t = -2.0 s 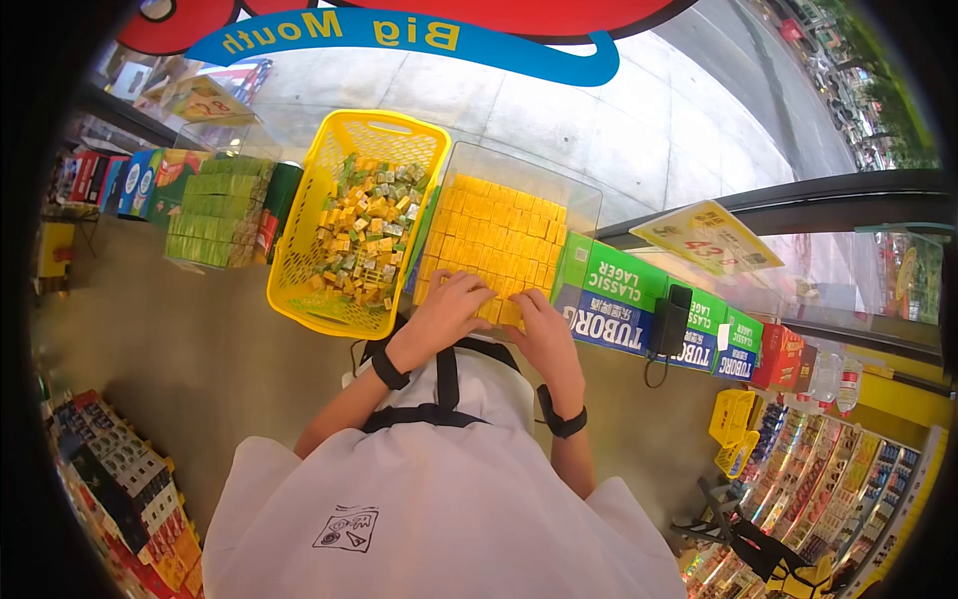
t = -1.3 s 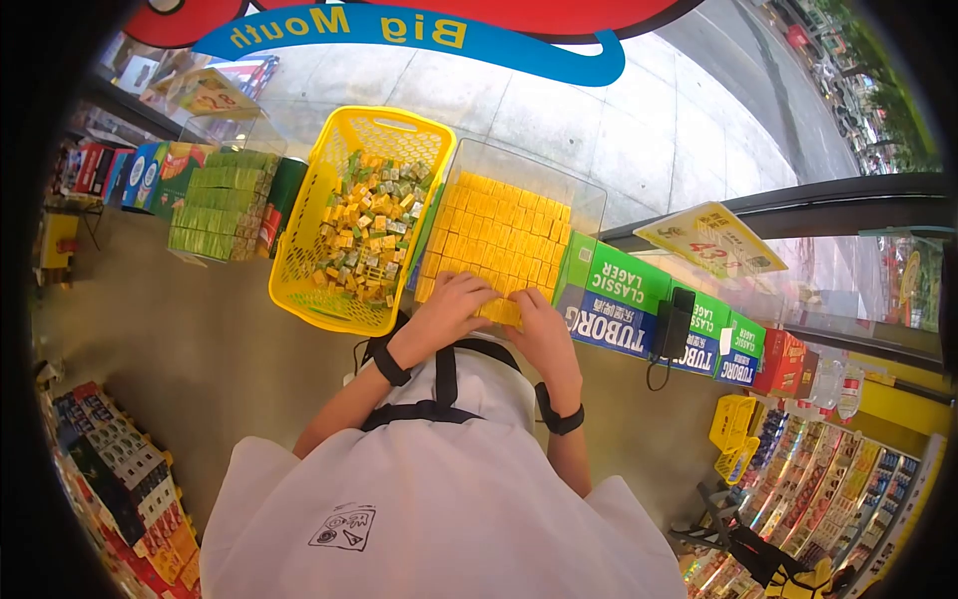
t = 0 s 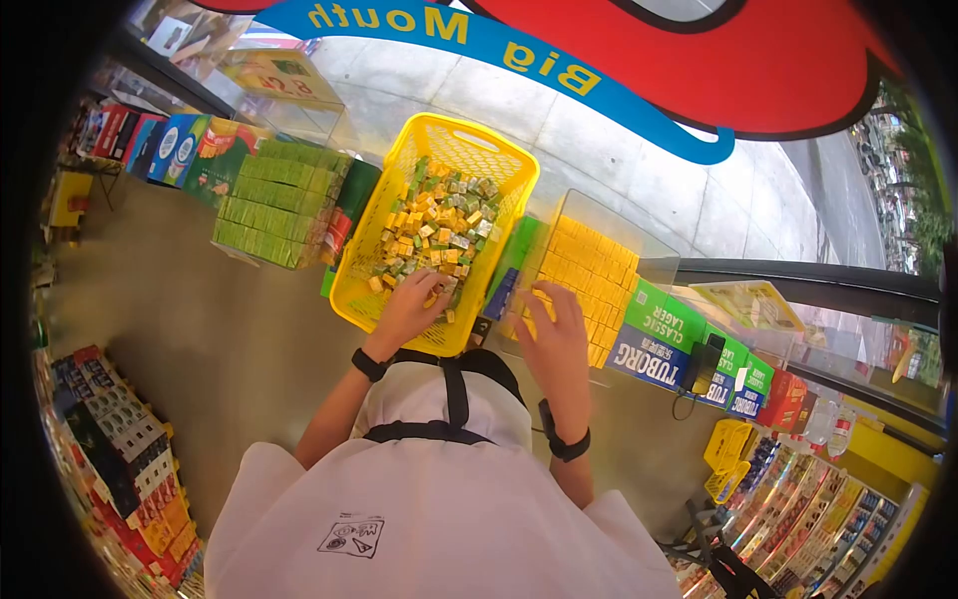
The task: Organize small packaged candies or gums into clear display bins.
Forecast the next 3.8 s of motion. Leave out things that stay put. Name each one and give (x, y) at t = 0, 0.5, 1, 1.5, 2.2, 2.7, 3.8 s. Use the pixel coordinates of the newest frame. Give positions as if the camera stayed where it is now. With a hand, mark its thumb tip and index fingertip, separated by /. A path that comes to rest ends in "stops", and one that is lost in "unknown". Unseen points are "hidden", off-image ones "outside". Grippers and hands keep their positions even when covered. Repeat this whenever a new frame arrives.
bunch of yellow wrapped candies: hidden hidden hidden hidden (420, 256) (416, 257) (407, 275)
left hand: (445, 294)/(445, 281) (415, 271)/(417, 268) (425, 263)/(427, 251) (437, 268)/(437, 252) (419, 241)/(425, 245) (411, 243)/(416, 242) (411, 271)/(411, 274)
right hand: (517, 313)/(526, 290) (428, 266)/(433, 260) (444, 259)/(447, 244) (450, 260)/(450, 254) (417, 256)/(425, 241) (408, 262)/(417, 245) (403, 287)/(408, 258)

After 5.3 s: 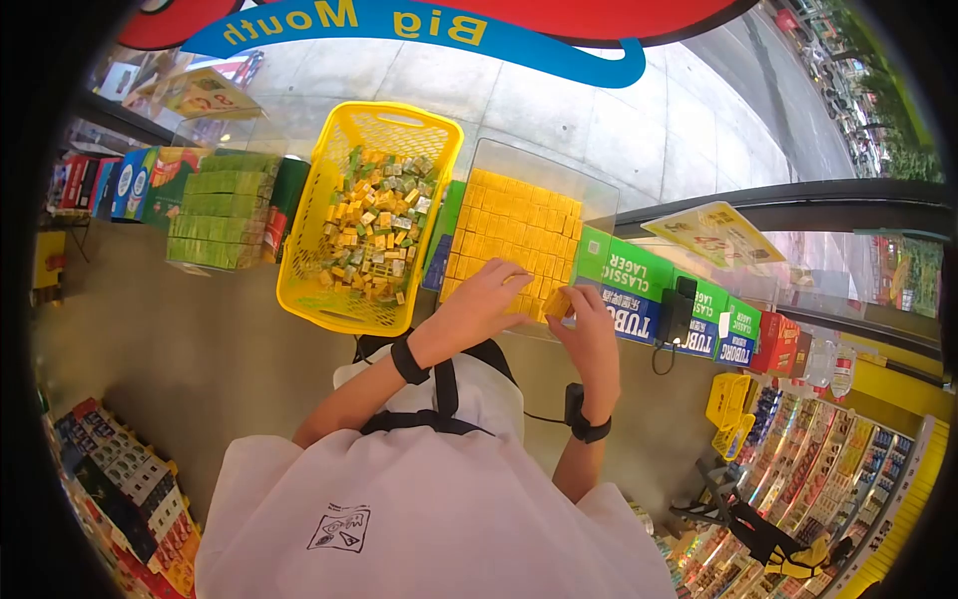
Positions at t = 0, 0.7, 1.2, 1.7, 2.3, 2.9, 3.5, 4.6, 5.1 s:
bunch of yellow wrapped candies: (555, 304) (536, 310) (534, 311) hidden hidden hidden hidden hidden hidden
left hand: (526, 316)/(530, 270) (523, 321)/(535, 295) (522, 322)/(534, 297) (533, 314)/(541, 276) (384, 245)/(395, 234) (345, 236)/(349, 221) (356, 226)/(353, 209) (353, 232)/(356, 224) (352, 243)/(354, 229)
right hand: (552, 316)/(564, 284) (552, 315)/(554, 308) (550, 314)/(552, 308) (545, 325)/(546, 293) (422, 258)/(414, 235) (364, 218)/(361, 208) (356, 225)/(361, 197) (355, 226)/(361, 216) (352, 240)/(358, 228)

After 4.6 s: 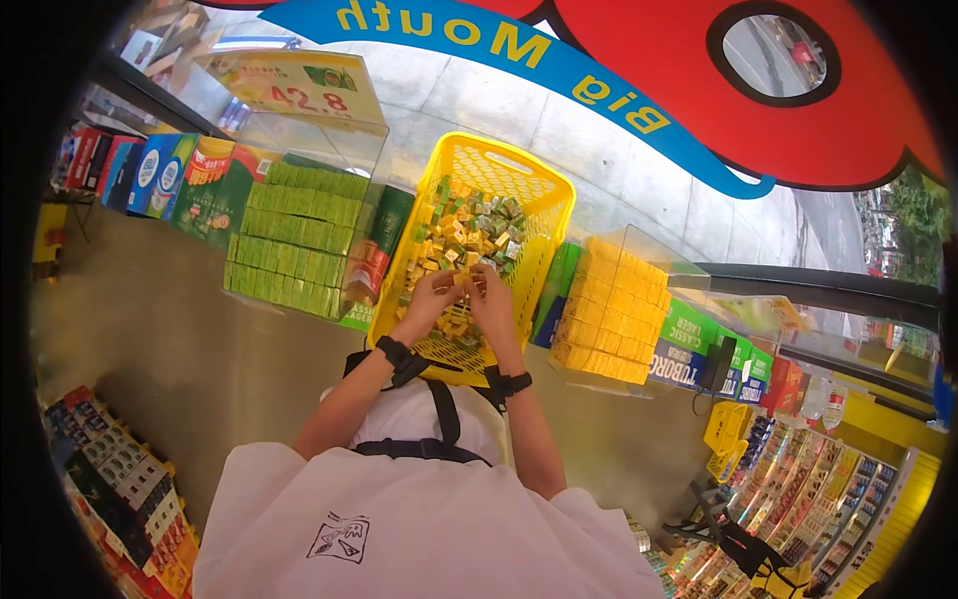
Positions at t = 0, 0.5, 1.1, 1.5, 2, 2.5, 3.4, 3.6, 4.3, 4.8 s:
bunch of yellow wrapped candies: (461, 279) (466, 293) (463, 308) (486, 325) (593, 378) (637, 372) (649, 371) (648, 369) (648, 365) (645, 361)
left hand: (459, 280)/(457, 268) (462, 293)/(460, 276) (462, 304)/(456, 285) (491, 328)/(483, 296) (602, 388)/(596, 354) (644, 378)/(647, 358) (650, 375)/(649, 360) (652, 371)/(649, 356) (649, 368)/(646, 352) (650, 366)/(646, 349)
right hand: (468, 277)/(473, 265) (471, 295)/(475, 281) (465, 330)/(468, 295) (490, 351)/(495, 320) (593, 396)/(609, 370) (662, 390)/(680, 369) (646, 383)/(661, 362) stops

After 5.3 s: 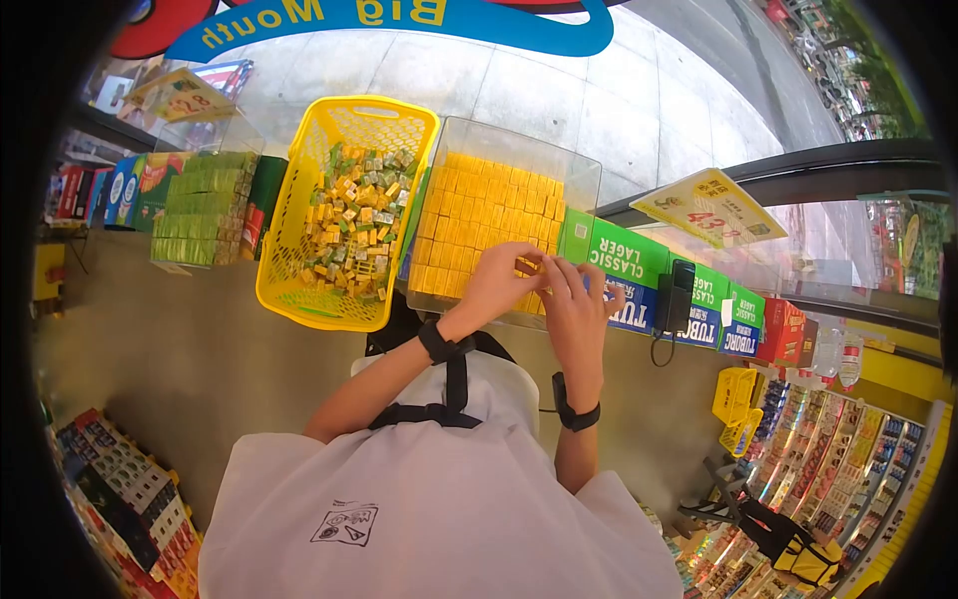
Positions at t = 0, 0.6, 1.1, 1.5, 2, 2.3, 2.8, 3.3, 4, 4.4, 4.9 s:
bunch of yellow wrapped candies: (528, 265) (547, 270) hidden hidden hidden hidden hidden hidden hidden hidden hidden
left hand: (548, 272)/(543, 257) (557, 274)/(551, 262) (555, 273)/(552, 262) (550, 267)/(550, 251) (490, 231)/(497, 220) (371, 207)/(379, 197) (328, 226)/(336, 221) (341, 229)/(352, 215) (356, 235)/(360, 223) (360, 228)/(363, 216) (351, 214)/(354, 216)
right hand: (543, 289)/(551, 255) (542, 312)/(559, 282) (549, 315)/(561, 289) (550, 315)/(562, 293) (494, 266)/(497, 254) (392, 246)/(391, 229) (338, 237)/(336, 214) (354, 237)/(357, 210) (351, 228)/(358, 208) stops

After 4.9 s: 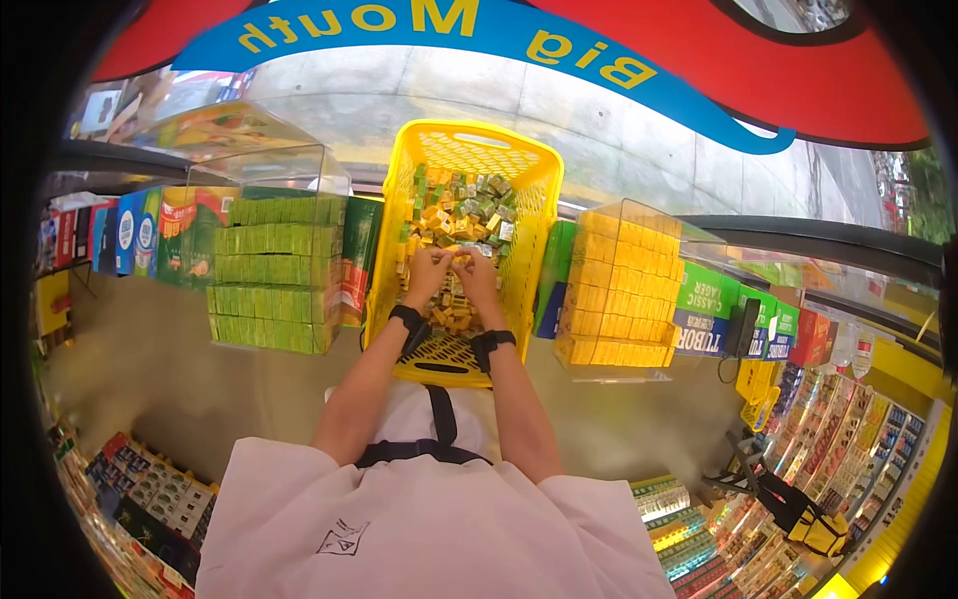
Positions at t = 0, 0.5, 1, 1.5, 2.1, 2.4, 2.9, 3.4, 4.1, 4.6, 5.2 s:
bunch of yellow wrapped candies: (455, 259) (455, 267) (453, 280) (457, 299) (498, 344) (601, 358) (671, 343) (665, 335) hidden hidden hidden
left hand: (452, 252)/(452, 252) (454, 257)/(435, 275) (455, 275)/(446, 260) (457, 297)/(456, 276) (499, 342)/(494, 314) (603, 369)/(596, 323) (678, 347)/(674, 320) (660, 338)/(664, 314) (649, 367)/(673, 319) stops
right hand: (454, 261)/(459, 247) (451, 275)/(457, 247) (452, 288)/(461, 263) (458, 311)/(464, 284) (505, 369)/(510, 326) (602, 384)/(613, 350) (668, 358)/(680, 333) (667, 342)/(677, 324) (674, 370)/(691, 331) (674, 361)/(685, 339) (667, 362)/(685, 335)

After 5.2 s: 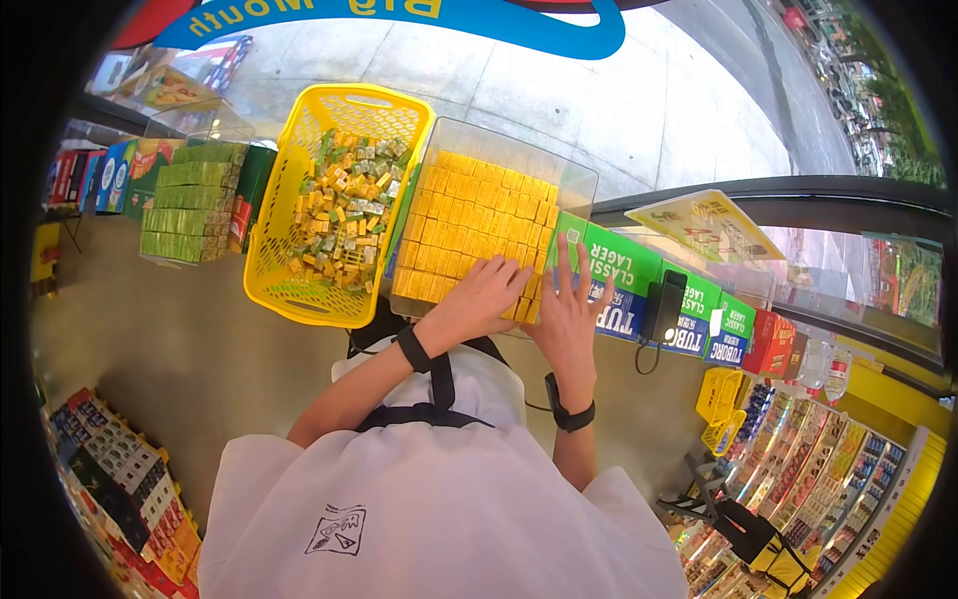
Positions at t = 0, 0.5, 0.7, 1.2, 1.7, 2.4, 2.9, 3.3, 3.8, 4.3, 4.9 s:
left hand: (513, 319)/(530, 265) (514, 319)/(534, 267) (512, 320)/(532, 268) (511, 318)/(530, 267) (512, 317)/(528, 269) (513, 316)/(525, 253) (455, 257)/(450, 216) (353, 239)/(349, 223) (320, 219)/(319, 212) (344, 204)/(341, 179) (347, 196)/(349, 178)
right hand: (528, 317)/(544, 281) (538, 310)/(548, 288) (537, 308)/(545, 286) (545, 307)/(550, 299) (534, 318)/(545, 301) (542, 301)/(549, 301) (542, 286)/(533, 265) (499, 264)/(490, 233) (315, 208)/(310, 185) (354, 197)/(355, 177) (356, 197)/(357, 189)

